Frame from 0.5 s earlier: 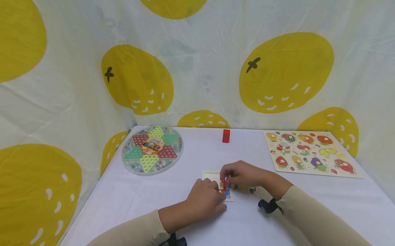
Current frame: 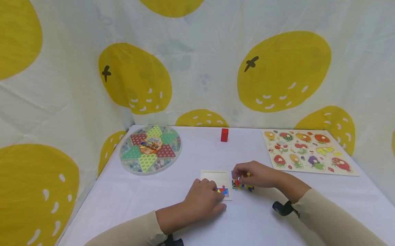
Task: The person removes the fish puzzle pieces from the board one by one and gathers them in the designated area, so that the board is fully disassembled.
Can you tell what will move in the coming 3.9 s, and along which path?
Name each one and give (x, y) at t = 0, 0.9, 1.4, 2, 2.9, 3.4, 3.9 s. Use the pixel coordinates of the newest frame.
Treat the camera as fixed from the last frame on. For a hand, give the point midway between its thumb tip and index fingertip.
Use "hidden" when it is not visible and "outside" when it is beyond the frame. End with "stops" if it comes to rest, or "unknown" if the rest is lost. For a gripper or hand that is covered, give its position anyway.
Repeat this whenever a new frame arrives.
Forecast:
mostly red jigsaw piece: (238, 182) (261, 186) (262, 185) (263, 185) hidden hidden (263, 183)
left hand: (229, 205) (230, 207) (227, 207) (222, 207) (210, 206) stops
right hand: (240, 181) (261, 186) (263, 186) (264, 182) (221, 182) (210, 192) (211, 194)

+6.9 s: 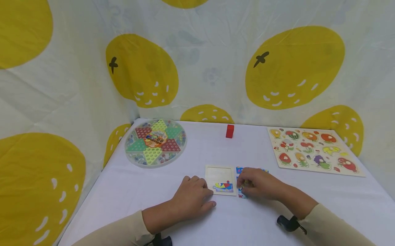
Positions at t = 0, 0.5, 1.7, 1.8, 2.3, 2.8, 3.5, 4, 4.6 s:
yellow and blue jigsaw piece: (220, 187) (220, 187) (221, 187) (221, 187) (221, 188) (220, 187) (220, 187) (223, 187) (246, 189)
right hand: (244, 190) (233, 186) (224, 188) (224, 189) (224, 192) (223, 192) (224, 191) (226, 187) (248, 189)

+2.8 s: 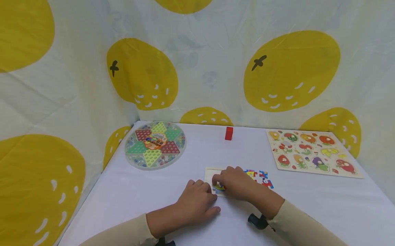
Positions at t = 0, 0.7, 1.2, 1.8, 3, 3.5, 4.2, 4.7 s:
yellow and blue jigsaw piece: (219, 189) (219, 189) (222, 188) (245, 190) (255, 196) stops
left hand: (221, 208) (222, 207) (221, 207) (222, 208) (222, 208) (229, 206) (233, 210) (232, 209)
right hand: (222, 193) (223, 192) (225, 189) (247, 190) (253, 190) (234, 190) (231, 193) (230, 191)

